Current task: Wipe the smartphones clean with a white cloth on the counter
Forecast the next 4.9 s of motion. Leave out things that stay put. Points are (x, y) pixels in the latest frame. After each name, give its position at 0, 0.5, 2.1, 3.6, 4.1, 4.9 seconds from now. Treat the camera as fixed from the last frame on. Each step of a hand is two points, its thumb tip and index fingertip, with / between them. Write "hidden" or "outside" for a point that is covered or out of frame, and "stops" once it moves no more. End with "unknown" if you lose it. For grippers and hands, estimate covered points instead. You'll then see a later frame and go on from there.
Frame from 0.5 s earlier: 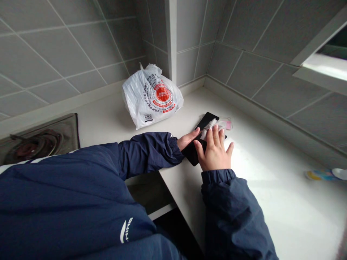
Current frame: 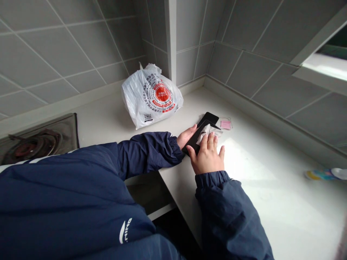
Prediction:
black smartphone: (201, 141) (204, 139) (202, 138) (227, 130) stops
white cloth: (209, 135) (203, 141) (216, 159) (228, 153) (228, 153) (229, 150)
left hand: (196, 126)/(213, 127) (198, 127)/(215, 132) (196, 129)/(213, 130) (200, 129)/(210, 144) (196, 143)/(193, 153) (199, 133)/(200, 148)
right hand: (190, 145)/(206, 134) (190, 152)/(197, 141) (209, 142)/(210, 159) (230, 141)/(227, 147) (231, 141)/(227, 147) (231, 138)/(229, 144)

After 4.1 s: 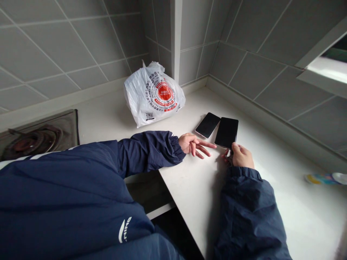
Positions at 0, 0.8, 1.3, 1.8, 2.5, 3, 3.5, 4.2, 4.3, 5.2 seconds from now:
black smartphone: (227, 133) (227, 131) (229, 124) stops
pink-backed smartphone: (208, 125) (208, 125) (208, 125) (208, 125) (208, 125) (208, 123) (208, 121) (199, 124) (198, 125) (204, 136)
white cloth: (229, 155) (230, 152) (234, 147) (229, 145) (215, 144) (213, 146) (216, 146) (207, 146) (208, 146) hidden
left hand: (198, 144)/(194, 154) (201, 134)/(202, 149) (202, 133)/(203, 148) (202, 133)/(203, 147) (199, 133)/(197, 120) (199, 133)/(197, 121) (196, 127)/(194, 116) (191, 115)/(204, 115) (192, 116)/(205, 118) (199, 123)/(214, 133)
right hand: (232, 143)/(228, 149) (232, 139)/(230, 145) (236, 134)/(235, 140) (229, 136)/(231, 137) (209, 138)/(210, 141) (209, 134)/(210, 143) (211, 135)/(213, 141) (200, 141)/(201, 145) (200, 141)/(202, 144) unknown

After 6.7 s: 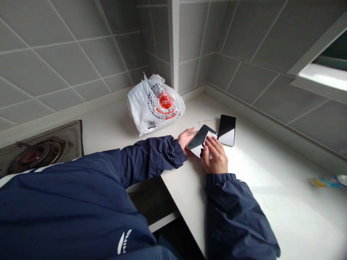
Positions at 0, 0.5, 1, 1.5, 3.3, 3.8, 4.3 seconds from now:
white cloth: (210, 138) (215, 137) (205, 141) (201, 141) (199, 142) (196, 141) (202, 141)
right hand: (205, 148)/(204, 139) (205, 147)/(209, 136) (195, 153)/(193, 145) (191, 156)/(190, 144) (187, 154)/(185, 143) (186, 153)/(184, 142) (188, 153)/(192, 137)

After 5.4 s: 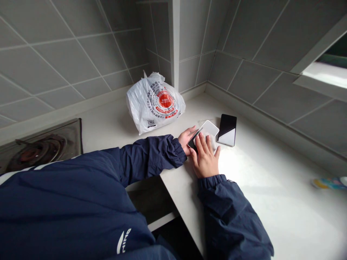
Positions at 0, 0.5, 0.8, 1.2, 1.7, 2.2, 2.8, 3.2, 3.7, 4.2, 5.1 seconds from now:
white cloth: (205, 140) (222, 133) (217, 134) (199, 140) (206, 139) (210, 137) (208, 136) (208, 136) (215, 134) (221, 133) (197, 139)
left hand: (196, 128)/(204, 131) (202, 135)/(213, 136) (200, 132)/(211, 133) (194, 128)/(206, 130) (193, 127)/(204, 131) (195, 128)/(206, 131) (194, 127)/(206, 130) (194, 127)/(205, 130) (198, 129)/(210, 132) (200, 132)/(212, 132) (190, 123)/(211, 131)
right hand: (192, 149)/(197, 135) (206, 144)/(217, 130) (202, 145)/(210, 131) (189, 151)/(189, 142) (194, 149)/(194, 138) (197, 147)/(201, 135) (198, 147)/(200, 135) (198, 147)/(200, 135) (201, 146)/(209, 131) (205, 145)/(217, 131) (188, 154)/(187, 141)

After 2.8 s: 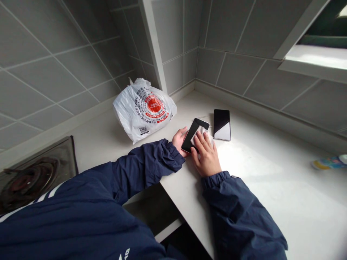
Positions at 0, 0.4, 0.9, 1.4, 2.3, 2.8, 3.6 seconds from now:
pink-backed smartphone: (195, 136) (195, 135) (197, 139) (199, 143) (193, 136) (193, 135) (199, 142)
white cloth: (202, 136) (202, 136) (208, 133) (214, 131) (192, 141) (198, 138) (210, 131)
left hand: (187, 129)/(199, 130) (187, 128)/(199, 129) (191, 130)/(203, 131) (193, 132)/(205, 131) (182, 125)/(204, 130) (181, 125)/(200, 128) (193, 135)/(206, 135)
right hand: (193, 149)/(194, 136) (193, 148)/(194, 135) (196, 146)/(202, 131) (200, 145)/(209, 129) (184, 157)/(181, 144) (187, 153)/(186, 140) (196, 147)/(206, 130)

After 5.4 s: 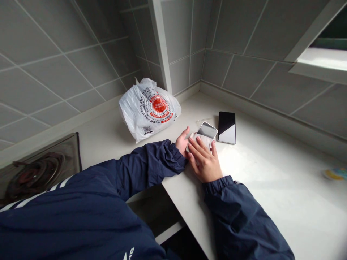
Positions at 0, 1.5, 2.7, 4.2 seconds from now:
white cloth: (198, 141) (205, 142) (207, 138) (203, 143)
right hand: (191, 154)/(187, 144) (200, 151)/(196, 146) (198, 151)/(197, 140) (188, 158)/(189, 147)

